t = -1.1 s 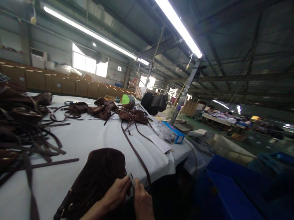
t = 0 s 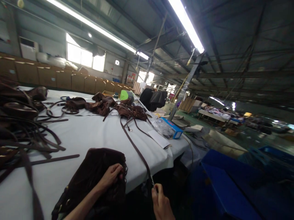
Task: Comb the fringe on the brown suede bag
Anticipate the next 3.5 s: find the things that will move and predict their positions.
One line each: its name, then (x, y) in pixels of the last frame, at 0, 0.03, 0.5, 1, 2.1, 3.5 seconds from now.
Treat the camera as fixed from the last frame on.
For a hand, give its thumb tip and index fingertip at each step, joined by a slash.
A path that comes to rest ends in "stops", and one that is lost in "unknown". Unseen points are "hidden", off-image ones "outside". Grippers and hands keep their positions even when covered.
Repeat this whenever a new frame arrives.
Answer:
pale flat comb: (154, 186) (152, 185) (134, 194) (127, 207) (142, 197) (135, 203)
left hand: (123, 165)/(122, 172) (124, 165)/(123, 172) (128, 170)/(127, 176) (130, 176)/(129, 177) (128, 171)/(125, 180) (98, 206)/(99, 208)
right hand: (154, 188)/(151, 187) (152, 188)/(149, 187) (137, 181)/(131, 184) (126, 182)/(121, 183) (142, 185)/(140, 183) (135, 190)/(132, 201)

